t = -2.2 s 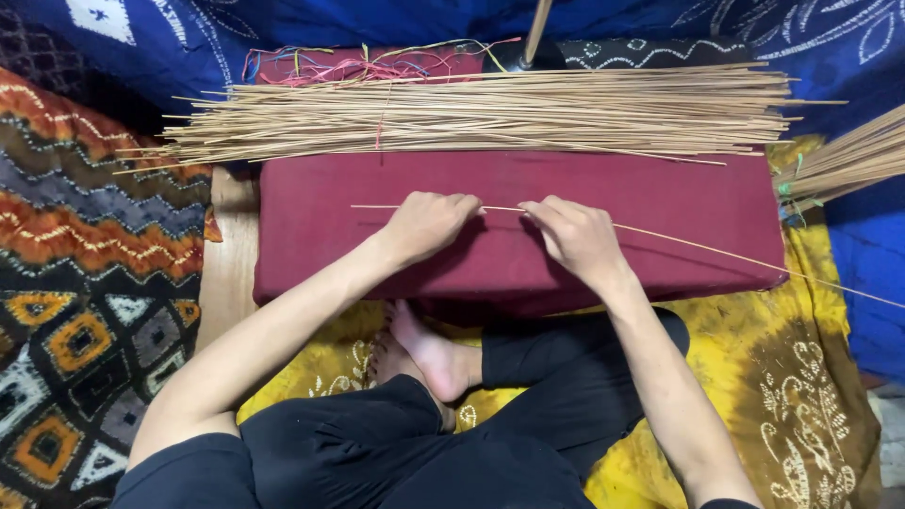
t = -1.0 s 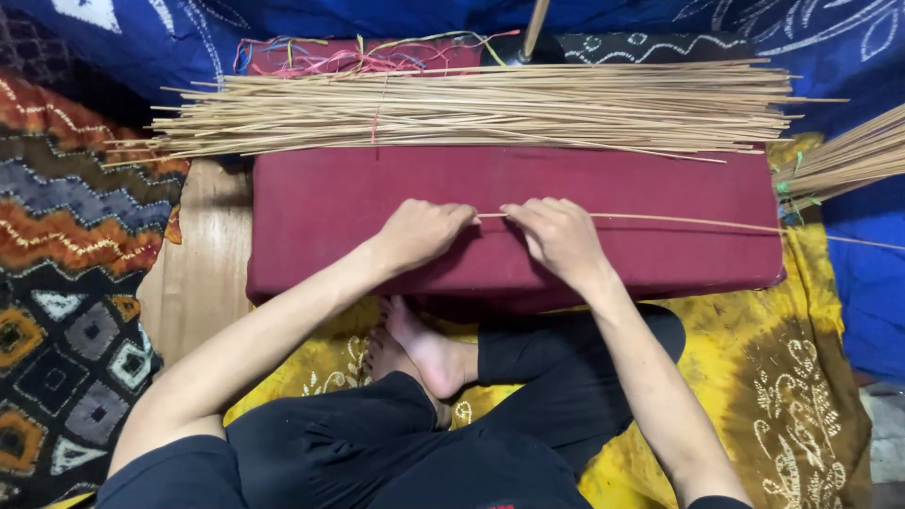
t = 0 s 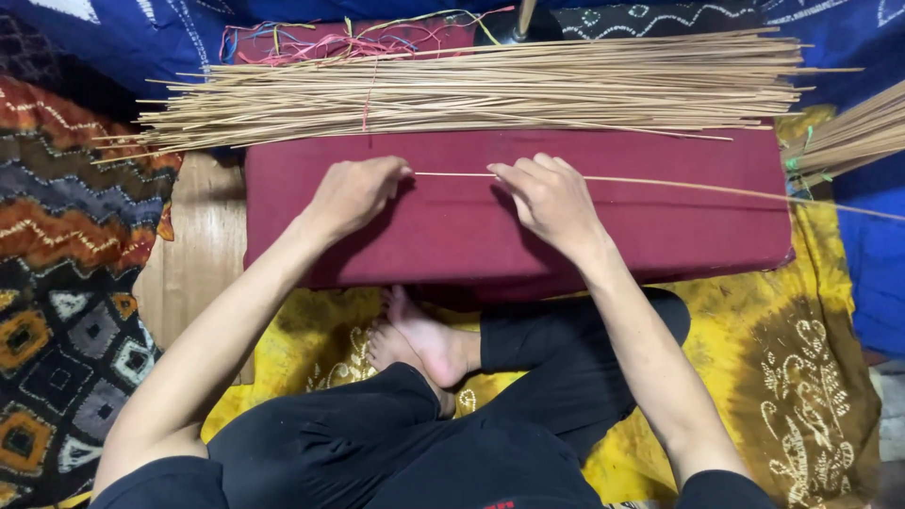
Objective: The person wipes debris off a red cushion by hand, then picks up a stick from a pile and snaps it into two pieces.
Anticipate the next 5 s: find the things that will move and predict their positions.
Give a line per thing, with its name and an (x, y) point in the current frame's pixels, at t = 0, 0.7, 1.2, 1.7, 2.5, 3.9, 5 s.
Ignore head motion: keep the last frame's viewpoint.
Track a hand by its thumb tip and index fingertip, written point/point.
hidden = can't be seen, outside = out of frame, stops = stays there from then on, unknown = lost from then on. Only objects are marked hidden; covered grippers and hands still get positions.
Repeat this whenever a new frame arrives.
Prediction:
thin tan stick: (679, 185) (604, 196) (538, 200) (495, 212) (432, 230) (442, 226) (442, 226)
left hand: (398, 169)/(404, 169) (381, 178)/(388, 176) (424, 200)/(428, 196) (463, 216)/(469, 208) (451, 221)/(456, 218) (153, 215)/(154, 142) (85, 177)/(60, 151)
right hand: (502, 182)/(494, 174) (523, 192)/(512, 188) (522, 200)/(517, 199) (509, 209)/(503, 211) (539, 214)/(534, 214) (146, 155)/(142, 125) (221, 189)/(210, 137)

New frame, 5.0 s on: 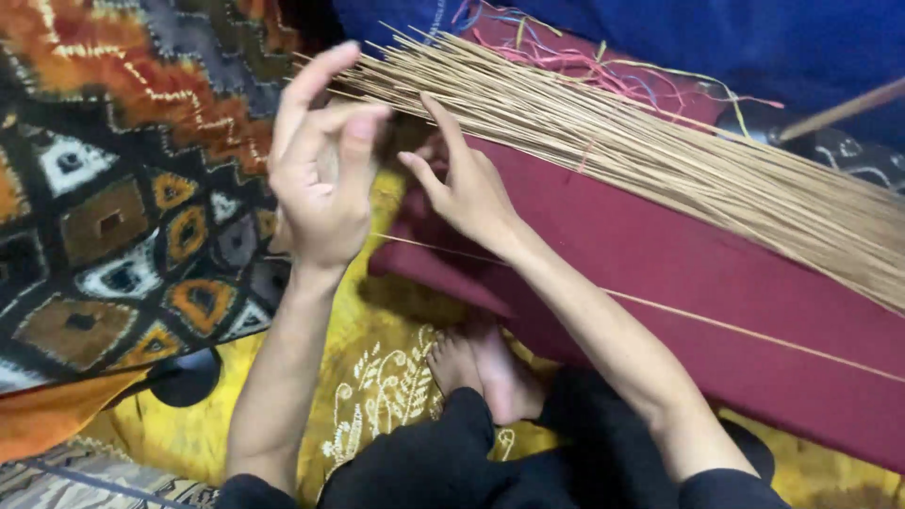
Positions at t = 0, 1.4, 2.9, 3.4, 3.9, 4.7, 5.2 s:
thin tan stick: hidden hidden (474, 177) (473, 171) (478, 174) (444, 202) (429, 210)
left hand: (372, 130)/(361, 93) (779, 233)/(796, 234) (700, 292)/(699, 306) (688, 292)/(675, 296) (683, 277)/(667, 285) (697, 294)/(712, 287) (677, 289)/(683, 288)
right hand: (413, 158)/(427, 102) (876, 291)/(872, 279) (767, 311)/(758, 303) (746, 311)/(737, 302) (822, 315)/(821, 300) (728, 306)/(721, 298) (718, 307)/(723, 286)

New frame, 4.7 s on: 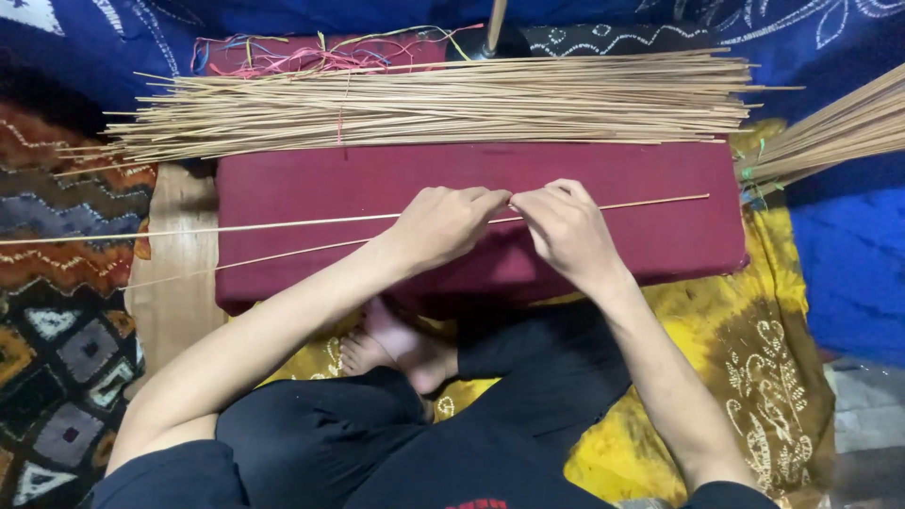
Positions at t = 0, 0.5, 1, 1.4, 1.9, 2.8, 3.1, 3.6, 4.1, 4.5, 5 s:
thin tan stick: (219, 229) (214, 242) (245, 259) (261, 232) (311, 225) (384, 182) (368, 185) (447, 206) (485, 200) (454, 188) (498, 190)
left hand: (488, 209)/(502, 197) (480, 212)/(488, 209) (468, 205)/(473, 208) (463, 205)/(467, 210) (458, 203)/(460, 208) (442, 188)/(444, 191) (430, 185)/(430, 188) (428, 213)/(430, 214) (429, 210)/(429, 216) (410, 195)/(413, 198) (424, 205)/(438, 203)
right hand: (523, 206)/(514, 203) (520, 211)/(513, 192) (545, 196)/(537, 186) (535, 196)/(531, 190) (504, 195)/(501, 191) (493, 193)/(489, 185) (497, 190)/(491, 183) (477, 206)/(470, 200) (480, 206)/(477, 202) (500, 196)/(489, 189) (479, 196)/(470, 193)

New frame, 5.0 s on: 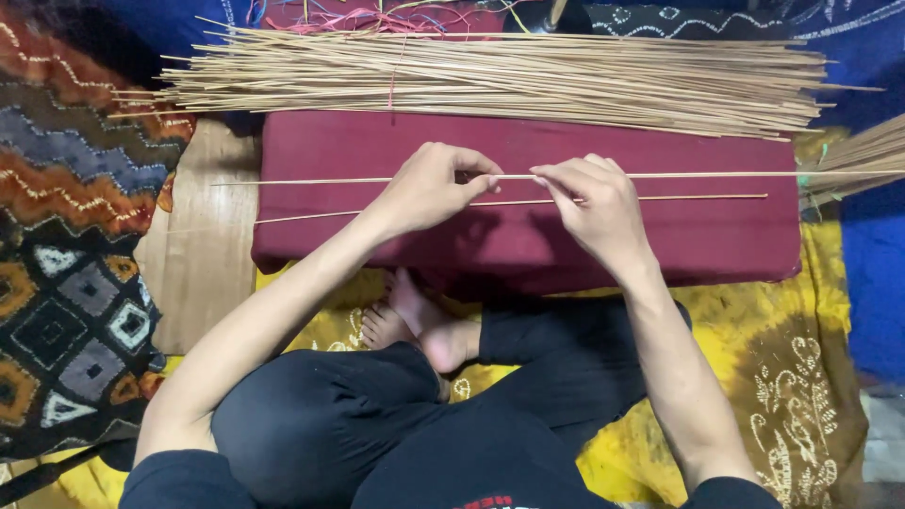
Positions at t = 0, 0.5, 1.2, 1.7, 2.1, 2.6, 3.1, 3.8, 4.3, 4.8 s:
thin tan stick: (566, 175) (555, 180) (540, 184) (491, 178) (492, 181) (496, 178) (499, 176) (522, 181) (554, 188) (581, 182)
left hand: (487, 184)/(500, 183) (478, 187)/(488, 194) (476, 190)/(472, 191) (476, 186)/(490, 196) stops
right hand: (543, 180)/(535, 176) (531, 182)/(526, 180) (517, 183)/(511, 182) (530, 190)/(517, 185) (529, 190)/(517, 181) (522, 186)/(510, 177) (519, 183)/(510, 176) (526, 184)/(527, 181) (524, 188)/(515, 182) (554, 186)/(549, 183)

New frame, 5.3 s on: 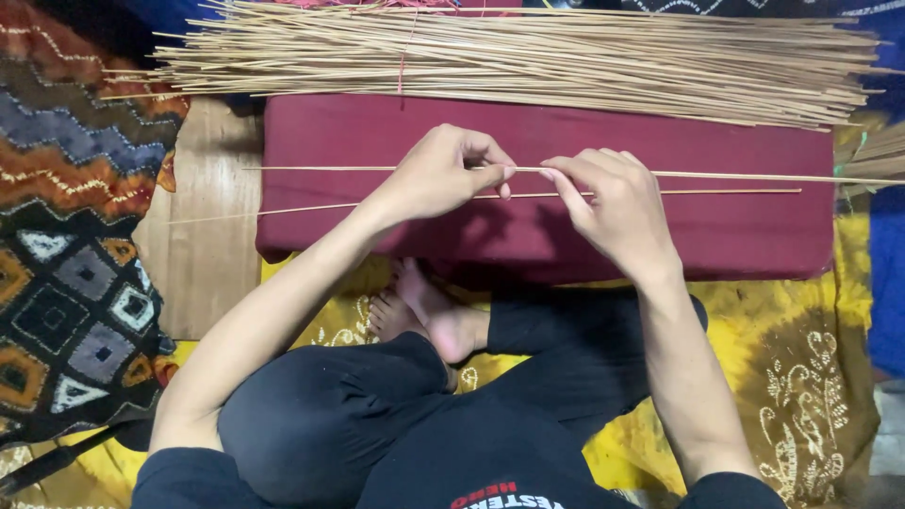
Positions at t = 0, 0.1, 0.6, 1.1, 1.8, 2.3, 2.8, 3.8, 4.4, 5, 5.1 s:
thin tan stick: (605, 171) (603, 172) (604, 175) (621, 187) (681, 207) (710, 219) (734, 245) (662, 239) (568, 163) (488, 140) (504, 140)
left hand: (502, 177)/(509, 190) (503, 179)/(504, 192) (502, 177)/(500, 179) (494, 175)/(498, 186) (494, 165)/(501, 167) (485, 161)/(491, 164) (487, 164)/(497, 167) (458, 101)/(473, 91) (513, 154)/(527, 148) (494, 138)/(510, 133) (495, 139)/(509, 132)
right hand: (550, 173)/(548, 171) (547, 173)/(545, 171) (541, 175)/(538, 170) (539, 181)/(533, 174) (543, 180)/(537, 171) (551, 172)/(542, 166) (540, 180)/(529, 172) (552, 160)/(537, 146) (544, 164)/(531, 160) (573, 154)/(561, 147) (575, 155)/(564, 149)

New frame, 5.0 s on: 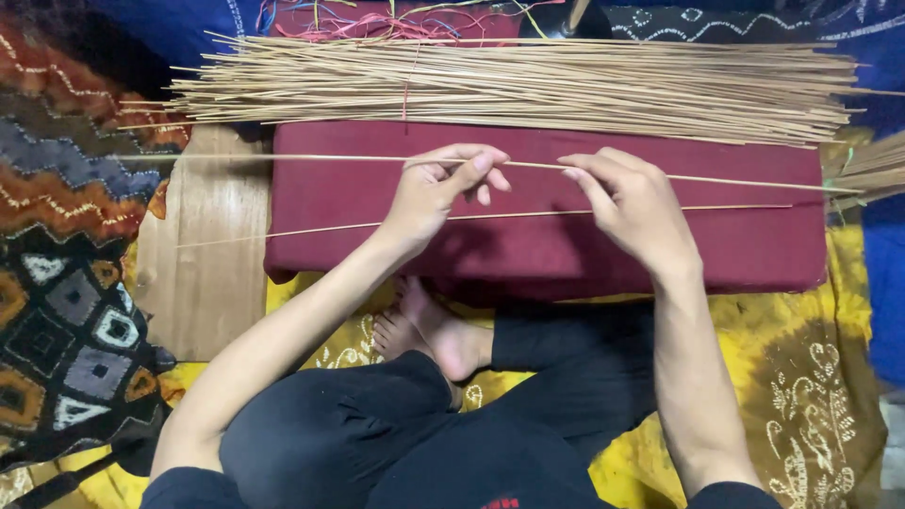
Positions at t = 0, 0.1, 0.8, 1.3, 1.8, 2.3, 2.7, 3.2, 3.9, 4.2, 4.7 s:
thin tan stick: (488, 163) (504, 163) (425, 180) (379, 183) (340, 182) (317, 167) (311, 187) (312, 186) (316, 189) (325, 191) (321, 181)
left hand: (494, 161)/(509, 156) (495, 161)/(508, 155) (518, 181)/(527, 175) (524, 183)/(536, 175) (514, 180)/(524, 171) (513, 178)/(520, 172) (527, 183)/(525, 187) (526, 183)/(530, 192) (504, 194)/(516, 195) (506, 194)/(517, 198) (515, 196)/(500, 195)
right hand: (569, 175)/(558, 169) (571, 177)/(560, 170) (552, 188)/(550, 183) (552, 190)/(549, 182) (567, 190)/(565, 182) (568, 183)/(563, 175) (575, 187)/(567, 179) (561, 189)/(552, 179) (564, 192)/(557, 183) (563, 191)/(558, 185) (550, 191)/(547, 185)

